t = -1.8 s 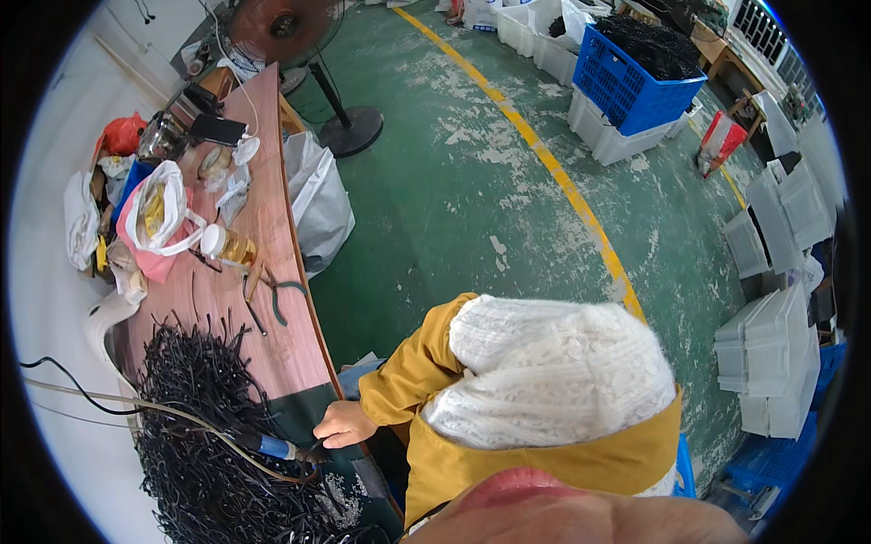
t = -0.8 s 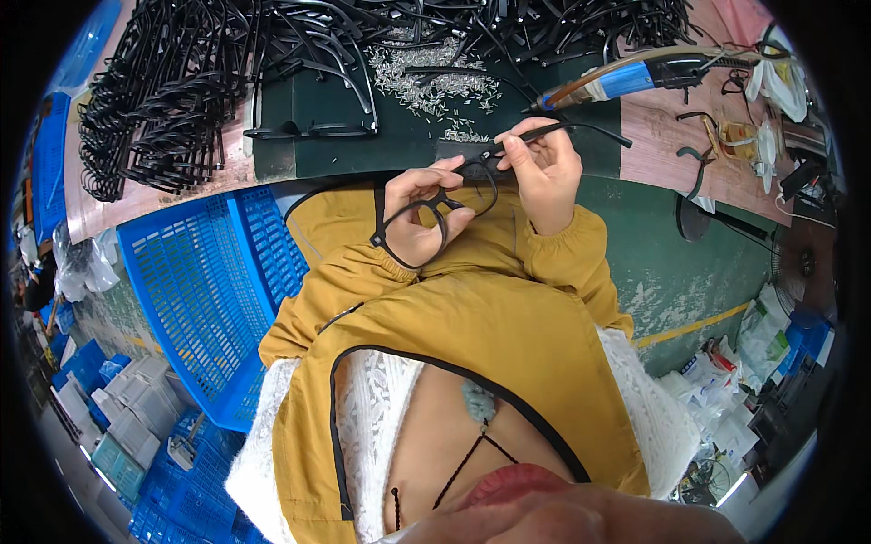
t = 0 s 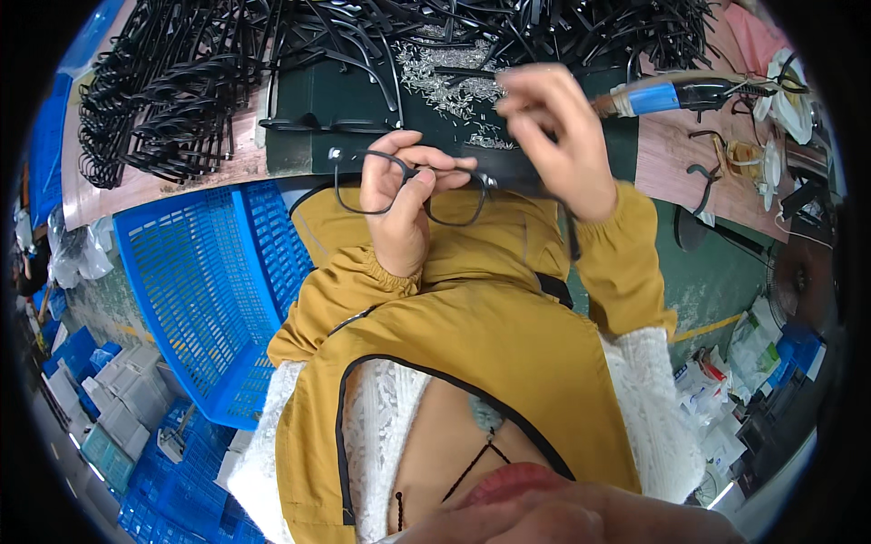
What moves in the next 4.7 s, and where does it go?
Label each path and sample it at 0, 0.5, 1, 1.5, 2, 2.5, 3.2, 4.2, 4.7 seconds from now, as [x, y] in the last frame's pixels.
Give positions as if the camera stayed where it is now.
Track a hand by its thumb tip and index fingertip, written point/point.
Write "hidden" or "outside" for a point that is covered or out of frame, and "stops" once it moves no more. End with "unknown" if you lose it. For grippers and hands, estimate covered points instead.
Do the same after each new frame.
blue and black electric screwdriver: [653, 98] [653, 98] [653, 98] [653, 98] [653, 98] [624, 93] [612, 157] [604, 151] [642, 96]
black eyeglass frame front: [410, 177] [422, 185] [481, 229] [485, 230] [499, 187] [476, 225] [486, 244] [487, 245] [470, 232]
black eyeglass temple arm: [544, 194] [501, 244] [482, 255] [489, 254] [509, 209] [484, 242] [468, 255] [467, 255] [478, 244]
black eyeglass temple arm: hidden [591, 99] [556, 143] [527, 119] [503, 115] [415, 119] [432, 137] [431, 141] [480, 120]
left hand: [423, 169]/[415, 133] [396, 144]/[455, 149] [480, 196]/[519, 218] [486, 202]/[515, 202] [512, 146]/[518, 123] [479, 189]/[502, 186] [500, 197]/[510, 198] [500, 200]/[510, 197] [486, 195]/[499, 189]
right hand: [512, 117]/[499, 82] [584, 85]/[575, 77] [526, 149]/[529, 137] [508, 143]/[511, 135] [690, 121]/[690, 103] [665, 64]/[635, 37] [642, 169]/[614, 116] [643, 168]/[595, 130] [628, 113]/[633, 106]

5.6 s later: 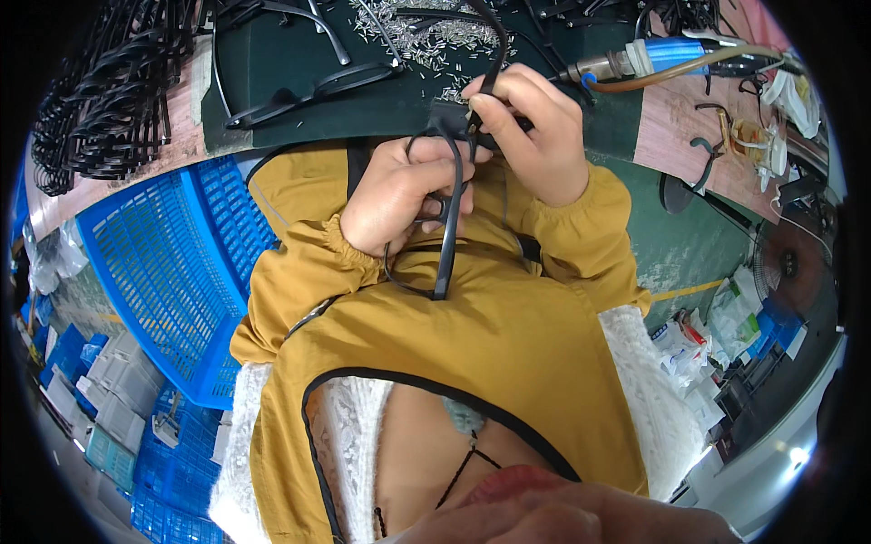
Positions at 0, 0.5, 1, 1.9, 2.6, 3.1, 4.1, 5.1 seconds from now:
blue and black electric screwdriver: [674, 54] [671, 70] [641, 131] [643, 70] [640, 70] [631, 77] [683, 92] [700, 86]
black eyeglass frame front: [446, 207] [465, 218] [464, 217] [455, 224] [418, 197] [456, 218] [195, 239] hidden
black eyeglass temple arm: [453, 224] [449, 232] [447, 231] [447, 243] [511, 285] [525, 321] [184, 129] hidden
black eyeglass temple arm: [498, 57] [427, 89] [407, 90] [408, 77] [557, 178] [543, 183] [266, 165] hidden
left hand: [461, 166]/[481, 161] [483, 164]/[498, 160] [482, 156]/[498, 158] [459, 160]/[502, 178] [466, 163]/[460, 153] [455, 198]/[488, 166] [219, 228]/[195, 222] unknown
right hand: [482, 102]/[482, 95] [709, 38]/[682, 5] [661, 150]/[639, 85] [696, 51]/[678, 22] [681, 42]/[646, 7] [659, 41]/[619, 9] [706, 76]/[690, 57] [746, 56]/[754, 55]

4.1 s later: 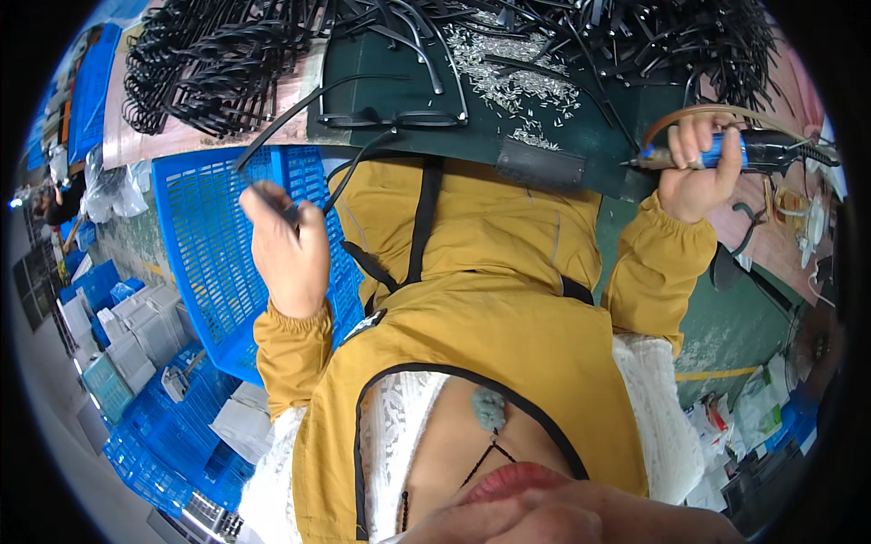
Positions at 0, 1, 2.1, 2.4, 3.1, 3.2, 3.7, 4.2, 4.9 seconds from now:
black eyeglass frame front: [276, 207] hidden hidden hidden hidden hidden hidden hidden [377, 74]
black eyeglass temple arm: hidden hidden [729, 65] [726, 69] [721, 70] [733, 73] [731, 63] [749, 75] [614, 160]
left hand: [304, 201]/[284, 190] outside outside unknown
right hand: [739, 135]/[725, 117] [785, 117]/[793, 115] [730, 63]/[725, 58] [725, 70]/[723, 61] [719, 69]/[718, 62] [733, 72]/[733, 63] [728, 54]/[721, 45] [759, 80]/[748, 59] [611, 152]/[601, 146]

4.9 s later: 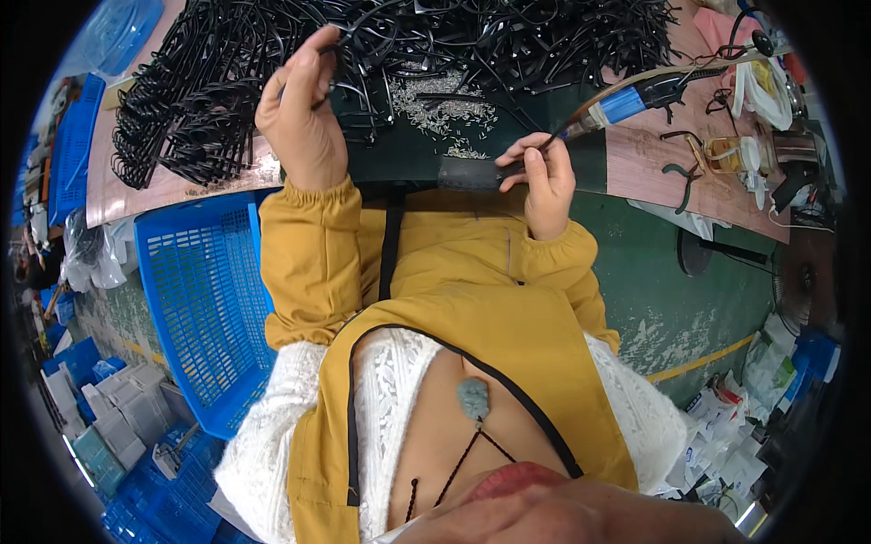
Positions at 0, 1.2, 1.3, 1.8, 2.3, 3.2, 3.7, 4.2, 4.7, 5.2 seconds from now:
blue and black electric screwdriver: [619, 105] [619, 105] [619, 105] [619, 105] [619, 105] [619, 105] [619, 105] [581, 99] [569, 137] [555, 146]
black eyeglass frame front: [340, 54] [420, 204] [391, 185] [386, 190] [433, 213] [458, 232] [453, 198] [440, 223] [470, 243] [467, 244]
black eyeglass temple arm: [533, 152] [492, 156] [502, 160] [473, 232] [477, 303] [464, 242] [460, 213] [445, 240] [453, 255] [449, 254]
black eyeglass temple arm: hidden hidden hidden [441, 99] [520, 160] [521, 147] [476, 112] [375, 141] [425, 147] [420, 150]
left hand: [301, 47]/[321, 44] [451, 209]/[419, 174] [410, 184]/[385, 155] [393, 165]/[408, 159] [421, 172]/[472, 200] [464, 205]/[493, 205] [462, 157]/[477, 144] [438, 185]/[463, 181] [484, 194]/[495, 201] [480, 198]/[487, 202]
right hand: [529, 146]/[520, 145] [476, 169]/[473, 150] [482, 159]/[471, 132] [447, 86]/[447, 75] [504, 158]/[498, 149] [482, 159]/[483, 155] [643, 142]/[642, 125] [615, 72]/[581, 53] [606, 146]/[562, 104] [575, 151]/[547, 126]

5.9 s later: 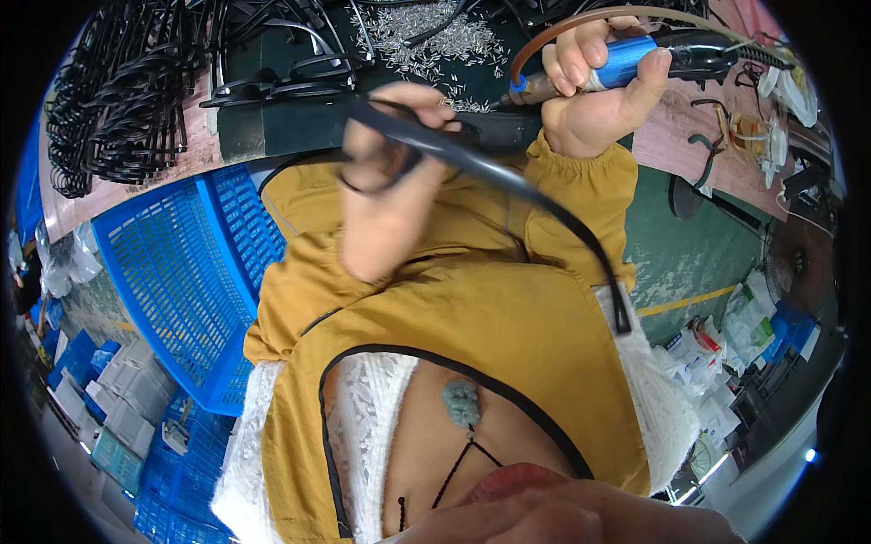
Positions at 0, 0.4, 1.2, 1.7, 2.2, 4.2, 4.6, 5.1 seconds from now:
blue and black electric screwdriver: [626, 61] [614, 74] [630, 82] [630, 82] [630, 82] [630, 82] [618, 65] [618, 65]
black eyeglass frame front: [388, 152] [443, 225] [421, 213] [413, 215] [406, 212] [446, 226] [448, 220] [450, 220]
black eyeglass temple arm: [524, 188] [500, 314] [479, 314] [473, 322] [460, 321] [505, 309] stops
black eyeglass temple arm: [477, 147] [524, 181] [479, 176] [506, 184] [506, 183] [542, 184] stops
left hand: [437, 150]/[431, 98] [449, 198]/[479, 166] [442, 191]/[465, 157] [438, 189]/[454, 159] [437, 193]/[450, 161] [455, 201]/[482, 167] stops
right hand: [674, 70]/[621, 32] [665, 50]/[605, 15] [469, 195]/[461, 186] [496, 155]/[504, 182] [494, 160]/[514, 178] [596, 86]/[584, 69] [662, 62]/outside [612, 31]/[590, 9]

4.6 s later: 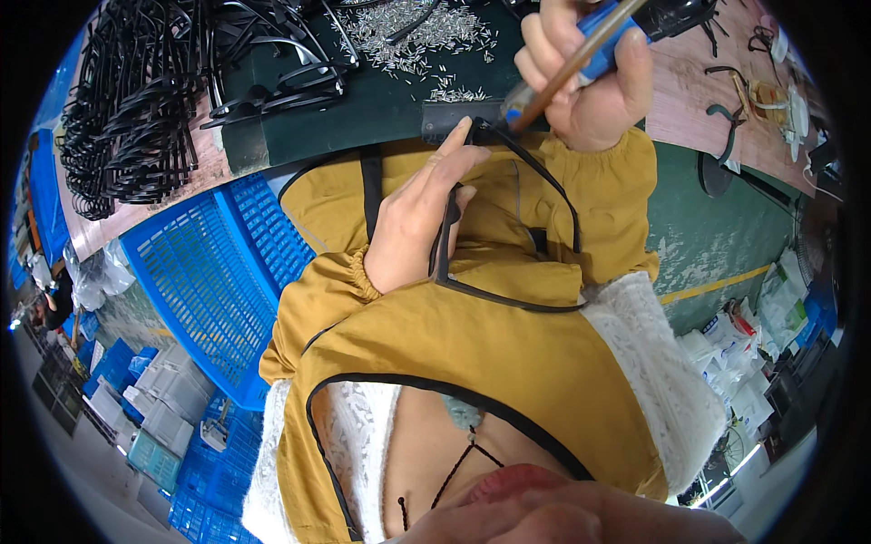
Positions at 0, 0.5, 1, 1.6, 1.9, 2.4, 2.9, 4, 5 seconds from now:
blue and black electric screwdriver: [603, 33] [601, 33] [614, 37] [668, 29] stops
black eyeglass frame front: [449, 215] [451, 215] [438, 216] [197, 151] [214, 117] [201, 117] hidden [264, 89] [264, 89]
black eyeglass frame front: hidden hidden hidden hidden hidden hidden hidden [411, 186] [351, 153]
black eyeglass temple arm: hidden hidden hidden hidden hidden outside hidden [543, 67] [495, 196]
left hand: [458, 192]/[479, 153] [458, 193]/[481, 158] [446, 189]/[457, 163] [192, 143]/[125, 157] [320, 59]/[312, 74] [334, 46]/[291, 59] unknown
right hand: [648, 21]/outside outside [614, 16]/outside [696, 32]/outside outside unknown

